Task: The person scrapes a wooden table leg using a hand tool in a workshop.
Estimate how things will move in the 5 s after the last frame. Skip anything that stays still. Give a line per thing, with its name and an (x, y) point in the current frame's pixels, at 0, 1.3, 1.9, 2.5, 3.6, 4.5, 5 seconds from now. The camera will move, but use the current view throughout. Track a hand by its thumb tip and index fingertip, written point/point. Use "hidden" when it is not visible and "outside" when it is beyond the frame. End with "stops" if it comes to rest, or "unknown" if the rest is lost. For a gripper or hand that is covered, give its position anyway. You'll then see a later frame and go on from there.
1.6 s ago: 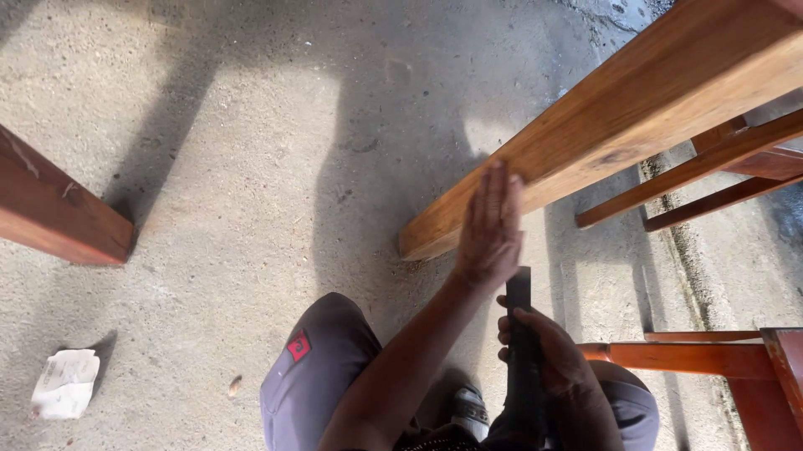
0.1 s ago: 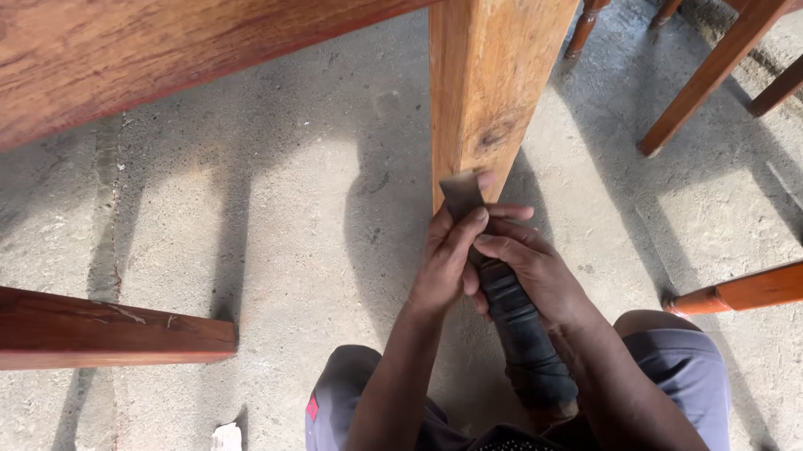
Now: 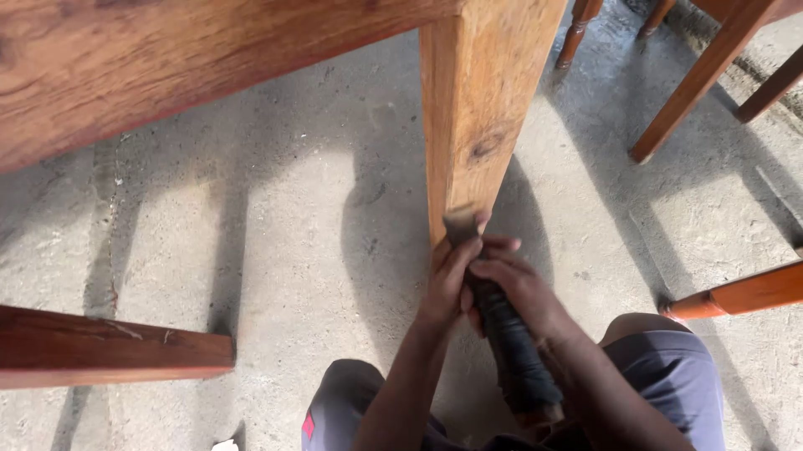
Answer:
flat metal scraper with black wrapped handle: (502, 319) (494, 309) (490, 314) (491, 316) (474, 328) (478, 322) (480, 324)
left hand: (473, 240)/(487, 214) (472, 239)/(484, 220) (476, 247)/(489, 231) (472, 232)/(488, 207) (458, 274)/(468, 267) (460, 274)/(470, 269) (462, 268)/(471, 259)
right hand: (479, 261)/(464, 271) (477, 254)/(466, 260) (479, 262)/(467, 272) (477, 256)/(460, 264) (459, 286)/(451, 296) (465, 284)/(455, 292) (466, 283)/(455, 289)

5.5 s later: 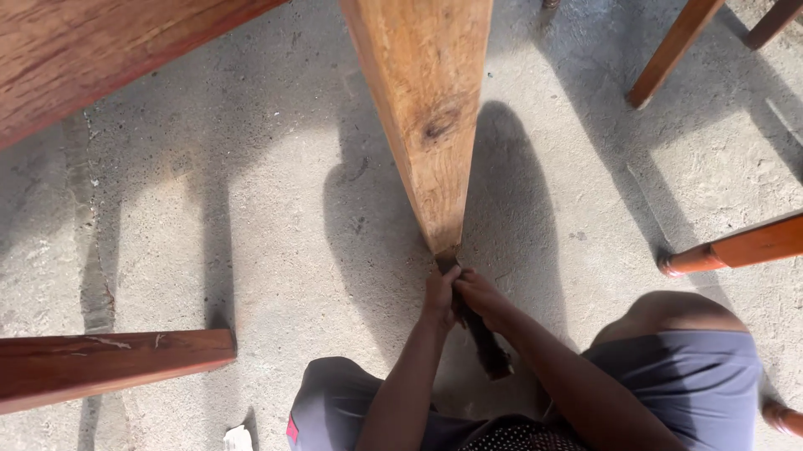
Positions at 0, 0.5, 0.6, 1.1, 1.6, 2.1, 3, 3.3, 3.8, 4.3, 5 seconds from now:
flat metal scraper with black wrapped handle: (474, 318) (467, 309) (470, 308) (465, 310) (472, 305) (469, 299) (466, 299) (466, 300) (470, 300) (471, 298) (462, 301)
left hand: (457, 266)/(463, 264) (441, 252)/(451, 242) (443, 247)/(453, 236) (441, 259)/(446, 259) (444, 243)/(450, 229) (453, 251)/(462, 252) (443, 256)/(452, 258) (441, 252)/(451, 253) (449, 253)/(455, 255) (446, 241)/(460, 235) (445, 253)/(458, 249)
right hand: (450, 278)/(446, 284) (442, 264)/(439, 279) (446, 260)/(443, 280) (441, 271)/(438, 287) (449, 258)/(443, 276) (452, 263)/(447, 274) (446, 261)/(443, 272) (444, 258)/(440, 272) (450, 259)/(441, 267) stops

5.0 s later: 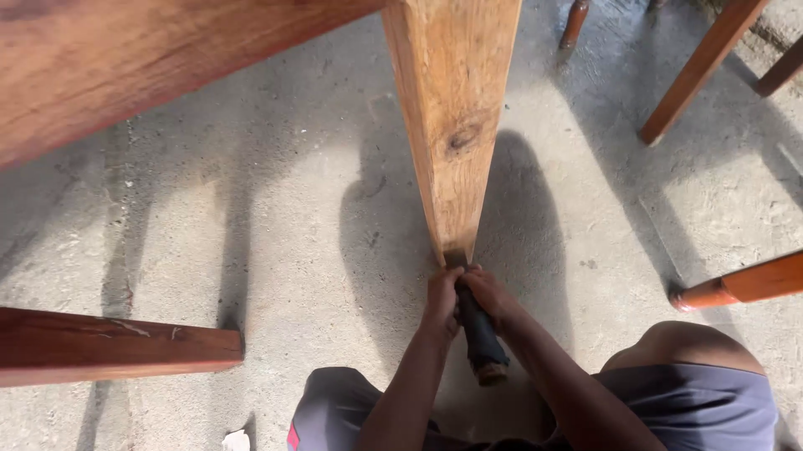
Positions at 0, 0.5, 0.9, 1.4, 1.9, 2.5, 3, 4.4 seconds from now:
flat metal scraper with black wrapped handle: (473, 316) (476, 317) (485, 311) (510, 308) (489, 317) (479, 308) (482, 308) (473, 318)
left hand: (459, 268)/(473, 265) (448, 249)/(457, 241) (472, 262)/(477, 261) (481, 243)/(489, 237) (434, 197)/(367, 171) (487, 120)/(406, 88) (485, 111)/(397, 77) (479, 119)/(395, 89)
right hand: (460, 271)/(453, 277) (464, 261)/(449, 267) (471, 269)/(458, 271) (487, 249)/(475, 248) (469, 280)/(470, 296) (470, 276)/(473, 295) (460, 265)/(462, 286) (459, 279)/(462, 303)

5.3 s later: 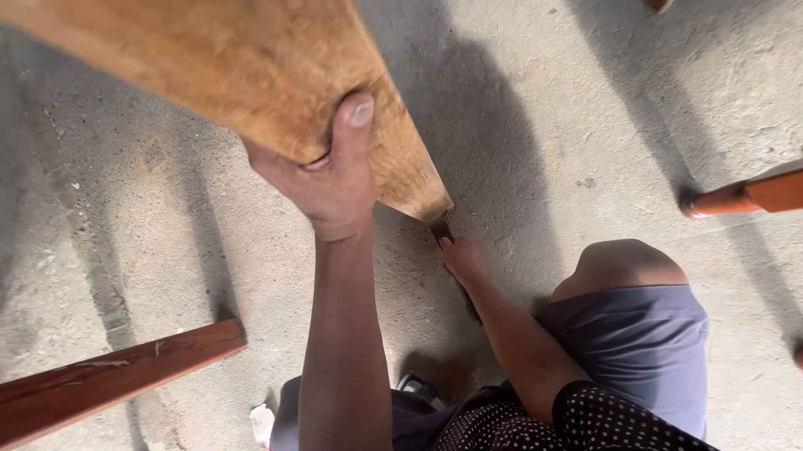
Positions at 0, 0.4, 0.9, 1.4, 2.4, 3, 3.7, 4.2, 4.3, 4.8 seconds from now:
flat metal scraper with black wrapped handle: (458, 269) (458, 271) (452, 266) (462, 282) (451, 286) (443, 286) (468, 287) (457, 277) stops
left hand: (358, 112)/(256, 62) (369, 103)/(268, 64) (353, 74)/(241, 39) (352, 92)/(232, 54) (355, 112)/(224, 73) (365, 113)/(238, 72) (356, 94)/(232, 61) (366, 130)/(239, 87) (370, 123)/(240, 80) (364, 105)/(223, 71)
right hand: (441, 238)/(447, 257) (440, 239)/(448, 257) (420, 225)/(425, 247) (441, 249)/(445, 265) (427, 253)/(431, 270) (424, 251)/(429, 266) (445, 251)/(449, 267) (438, 245)/(445, 270) (438, 244)/(446, 269) (430, 238)/(437, 262)

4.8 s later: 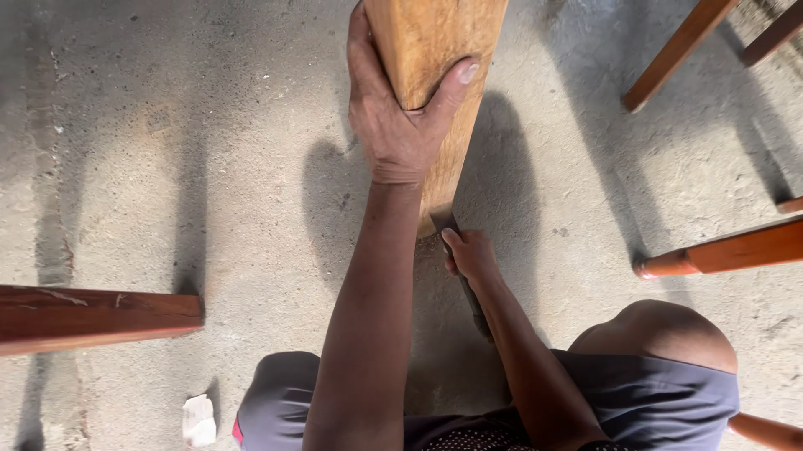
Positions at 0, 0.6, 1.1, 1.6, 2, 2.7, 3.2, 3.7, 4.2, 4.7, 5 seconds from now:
flat metal scraper with black wrapped handle: (464, 274) (464, 288) (462, 276) (486, 261) (455, 285) (459, 275) (479, 272) (461, 276) (456, 275) (458, 268) (477, 266)
left hand: (472, 69)/(362, 9) (455, 73)/(360, 18) (457, 96)/(359, 42) (455, 75)/(349, 24) (442, 104)/(354, 56) (400, 114)/(293, 96) (437, 101)/(335, 56) (423, 102)/(323, 57) (381, 126)/(274, 109) (424, 103)/(329, 60) (451, 69)/(354, 17)
right hand: (445, 231)/(446, 254) (453, 256)/(455, 275) (453, 245)/(455, 264) (468, 224)/(469, 245) (445, 253)/(446, 276) (451, 243)/(454, 268) (457, 240)/(461, 254) (450, 248)/(454, 271) (445, 247)/(449, 272) (447, 242)/(450, 262) (452, 232)/(452, 250)

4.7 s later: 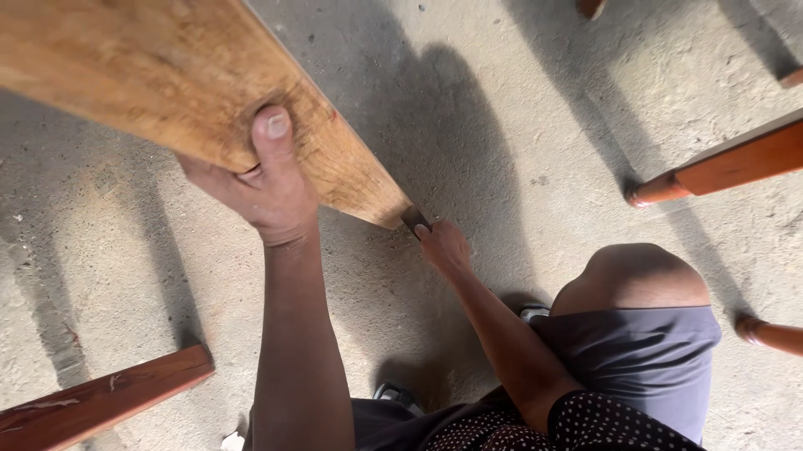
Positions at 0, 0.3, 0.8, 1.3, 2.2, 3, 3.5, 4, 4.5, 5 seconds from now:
left hand: (268, 122)/(158, 97) (279, 74)/(159, 39) (266, 153)/(167, 142) (266, 139)/(161, 131) (262, 142)/(157, 133) (248, 153)/(148, 152) (301, 112)/(185, 73) (300, 114)/(194, 88) (296, 104)/(181, 69) (279, 128)/(185, 123)
right hand: (418, 227)/(427, 246) (416, 217)/(422, 236) (436, 223)/(445, 230) (429, 222)/(433, 238) (426, 229)/(429, 247) (428, 225)/(436, 234) (429, 225)/(432, 243) (432, 219)/(440, 228) (430, 213)/(433, 233) (434, 216)/(444, 223)

